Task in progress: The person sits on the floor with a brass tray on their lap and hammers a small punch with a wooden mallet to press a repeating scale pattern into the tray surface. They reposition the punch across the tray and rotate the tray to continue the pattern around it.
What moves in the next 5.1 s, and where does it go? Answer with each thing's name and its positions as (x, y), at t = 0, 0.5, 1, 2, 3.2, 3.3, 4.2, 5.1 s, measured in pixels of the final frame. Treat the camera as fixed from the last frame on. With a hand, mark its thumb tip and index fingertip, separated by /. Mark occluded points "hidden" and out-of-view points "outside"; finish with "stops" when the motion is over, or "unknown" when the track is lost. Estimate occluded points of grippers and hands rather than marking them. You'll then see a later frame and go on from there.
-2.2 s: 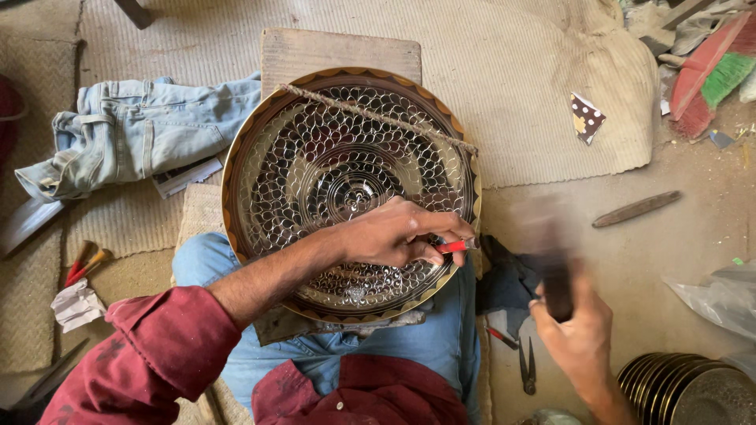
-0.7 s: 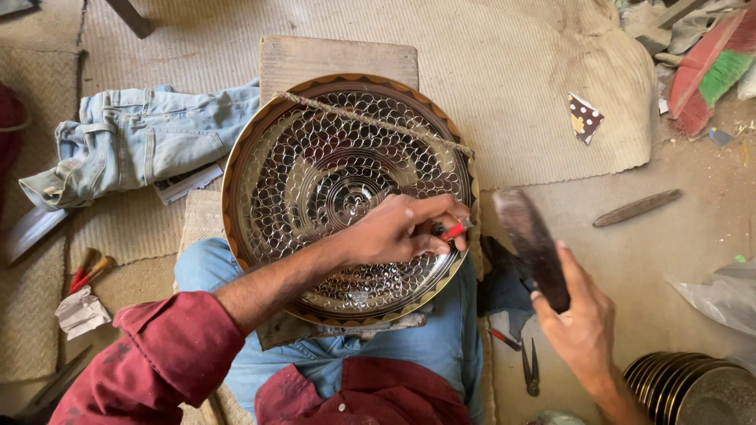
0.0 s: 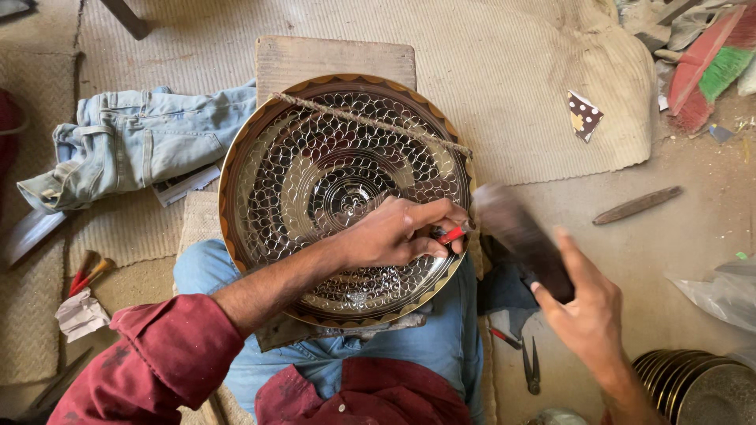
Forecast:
dark wooden mallet: (526, 242) (583, 230) (560, 239) (521, 250) (525, 285) (578, 294) (563, 287) (643, 294)
small red metal punch: (454, 234) (455, 233) (456, 234) (454, 220) (466, 250) stops
left hand: (448, 258)/(463, 219) (449, 254)/(467, 216) (448, 255)/(469, 217) (452, 241)/(469, 208) (447, 264)/(490, 243) (448, 266)/(490, 243) (448, 265)/(489, 244) (450, 261)/(491, 236)
right hand: (538, 282)/(557, 231) (547, 276)/(571, 215) (548, 277)/(578, 219) (523, 290)/(551, 236) (532, 328)/(565, 298) (532, 325)/(565, 295) (551, 322)/(568, 281) (555, 311)/(610, 287)

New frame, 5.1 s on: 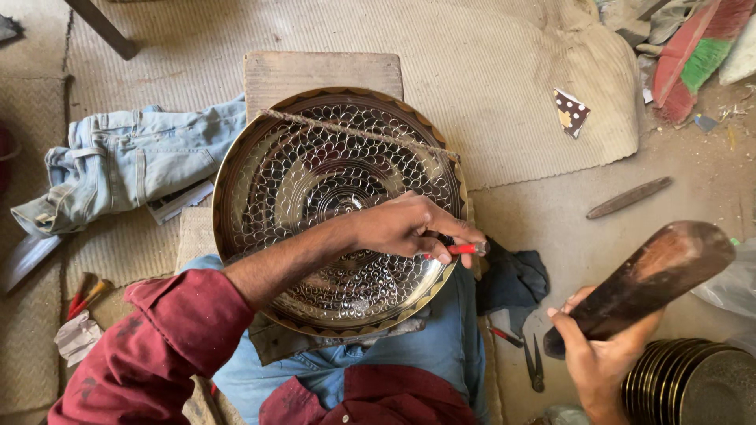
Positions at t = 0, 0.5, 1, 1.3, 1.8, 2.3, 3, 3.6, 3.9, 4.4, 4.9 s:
dark wooden mallet: (638, 287) (508, 257) (553, 231) (494, 239) (517, 232) (564, 220) (505, 236) (529, 264) (504, 284) (496, 298) (525, 285)
small red metal punch: (463, 249) (440, 225) (443, 231) (440, 232) (445, 231) (445, 231) (445, 230) (437, 238) (435, 259) (437, 270) (439, 263)
left hand: (446, 264)/(485, 238) (437, 249)/(452, 203) (437, 252)/(455, 216) (435, 254)/(449, 220) (439, 253)/(458, 217) (438, 254)/(458, 215) (438, 250)/(458, 218) (439, 257)/(458, 220) (430, 280)/(460, 249) (422, 278)/(457, 266) (421, 270)/(461, 256)
right hand: (554, 308)/(605, 281) (528, 292)/(545, 252) (520, 281)/(547, 235) (525, 277)/(543, 224) (525, 277)/(550, 214) (529, 272)/(559, 214) (531, 275)/(547, 219) (480, 291)/(520, 257) (464, 325)/(499, 298) (507, 331)/(535, 316) (510, 324)/(542, 289)

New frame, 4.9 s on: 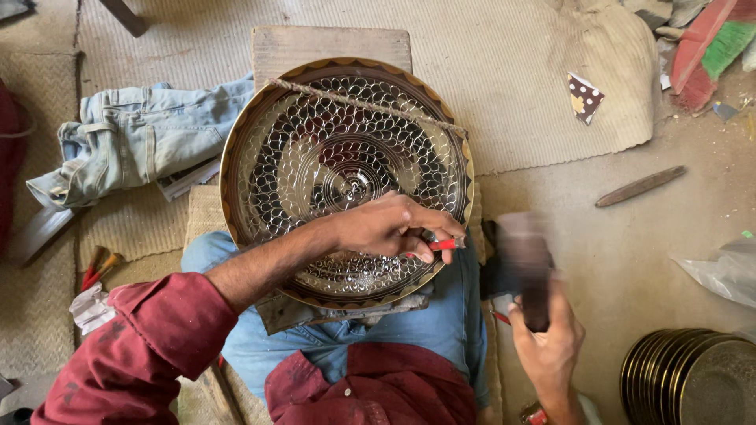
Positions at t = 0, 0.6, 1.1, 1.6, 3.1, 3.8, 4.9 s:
dark wooden mallet: (529, 269) (507, 252) (525, 249) (569, 246) (558, 242) (558, 201) (559, 201)
small red metal punch: (444, 244) (445, 241) (448, 240) (448, 242) (441, 238) (440, 228) (443, 229)
left hand: (425, 250)/(467, 237) (437, 256)/(460, 240) (435, 255)/(468, 229) (434, 256)/(468, 232) (436, 259)/(456, 223) (437, 250)/(450, 211) (436, 248)/(454, 210)
right hand: (513, 308)/(547, 273) (525, 294)/(555, 245) (523, 292)/(547, 242) (522, 292)/(553, 252) (521, 272)/(536, 256) (524, 265)/(556, 197) (526, 265)/(551, 206)

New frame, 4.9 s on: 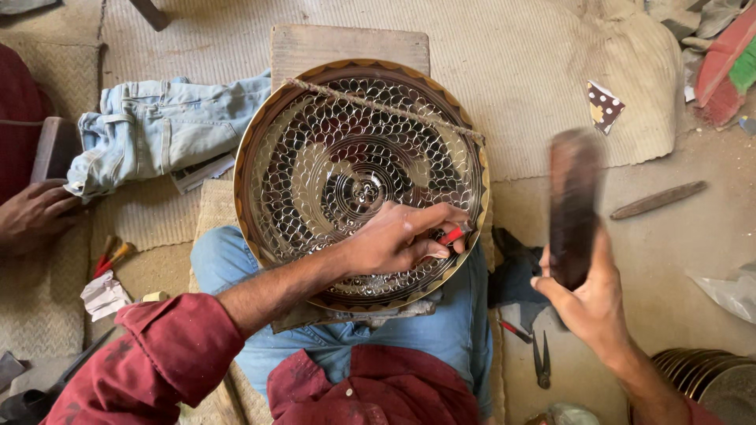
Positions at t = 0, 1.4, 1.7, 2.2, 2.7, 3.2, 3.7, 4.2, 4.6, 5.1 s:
dark wooden mallet: (574, 211) (556, 204) (503, 222) (527, 194) (553, 173) (510, 200) (506, 205) (506, 208) (532, 294) (563, 292)
small red metal punch: (454, 235) (449, 234) (449, 234) (443, 224) (445, 224) (446, 225) (446, 224) (434, 215) (314, 131) (363, 131)
left hand: (446, 253)/(466, 216) (447, 251)/(458, 212) (448, 254)/(460, 218) (444, 242)/(444, 203) (442, 240)/(443, 202) (441, 241)/(446, 202) (446, 241)/(451, 201) (438, 225)/(442, 199) (339, 160)/(318, 112) (372, 157)/(368, 114)
right hand: (536, 275)/(565, 216) (541, 255)/(562, 199) (547, 269)/(535, 204) (541, 253)/(552, 173) (537, 248)/(566, 156) (538, 255)/(552, 169) (545, 251)/(538, 185) (532, 260)/(534, 190) (469, 291)/(524, 271) (479, 298)/(516, 282)

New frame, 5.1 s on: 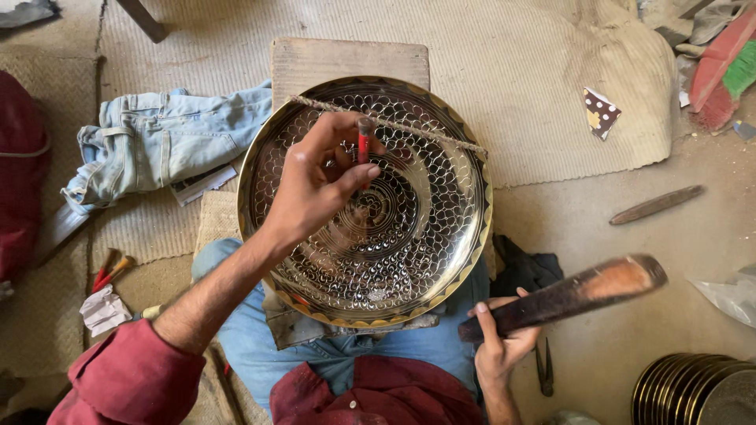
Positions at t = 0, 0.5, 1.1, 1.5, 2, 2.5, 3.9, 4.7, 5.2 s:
dark wooden mallet: (565, 299) (522, 278) (560, 276) (566, 275) (589, 238) (666, 167) (521, 162) (503, 166) (544, 116)
small red metal punch: (364, 143) (362, 138) (393, 150) (421, 166) (428, 177) (430, 181) (433, 181) (433, 175) (429, 170)
left hand: (374, 169)/(369, 126) (369, 162)/(366, 122) (398, 173)/(401, 130) (422, 187)/(428, 144) (426, 198)/(435, 154) (428, 199)/(439, 164) (431, 200)/(439, 162) (432, 194)/(441, 163) (426, 186)/(435, 149)
right hand: (481, 306)/(518, 289) (471, 305)/(496, 284) (489, 301)/(524, 274) (490, 301)/(528, 272) (516, 279)/(568, 253) (573, 228)/(681, 182) (535, 219)/(551, 145) (542, 211)/(550, 140) (551, 177)/(602, 96)

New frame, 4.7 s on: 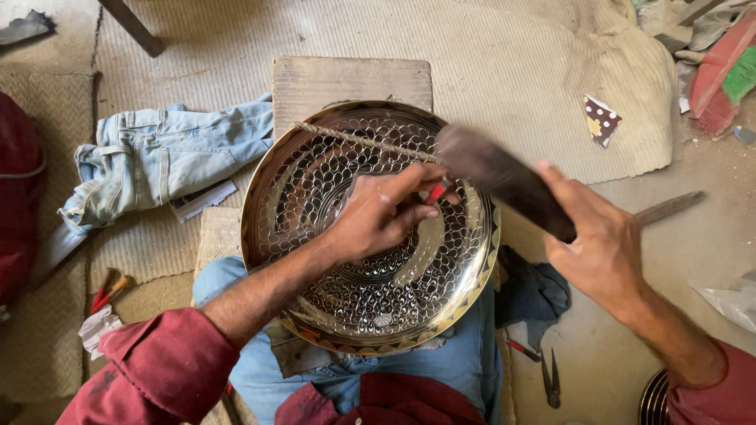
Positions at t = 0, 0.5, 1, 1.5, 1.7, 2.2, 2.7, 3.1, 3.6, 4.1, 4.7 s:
dark wooden mallet: (508, 181) (549, 132) (492, 161) (547, 127) (543, 125) (495, 163) (572, 107) (476, 161) (514, 124) (505, 134) (478, 142)
small red metal punch: (437, 191) (433, 186) (433, 185) (433, 186) (433, 186) (432, 181) (425, 177) (425, 178) (429, 174) (429, 173) (412, 165)
left hand: (436, 210)/(445, 178) (430, 202)/(438, 164) (431, 203)/(443, 164) (429, 206)/(438, 168) (432, 207)/(436, 170) (432, 200)/(437, 166) (425, 191)/(428, 160) (425, 191)/(431, 159) (426, 191)/(433, 156) (428, 192)/(433, 155) (418, 180)/(415, 150)
right hand: (548, 225)/(556, 155) (557, 193)/(609, 113) (530, 218)/(540, 134) (537, 212)/(551, 134) (538, 211)/(554, 135) (540, 210)/(543, 135) (544, 180)/(598, 101) (529, 193)/(529, 119) (527, 200)/(539, 107) (543, 201)/(522, 123) (554, 182)/(513, 121)

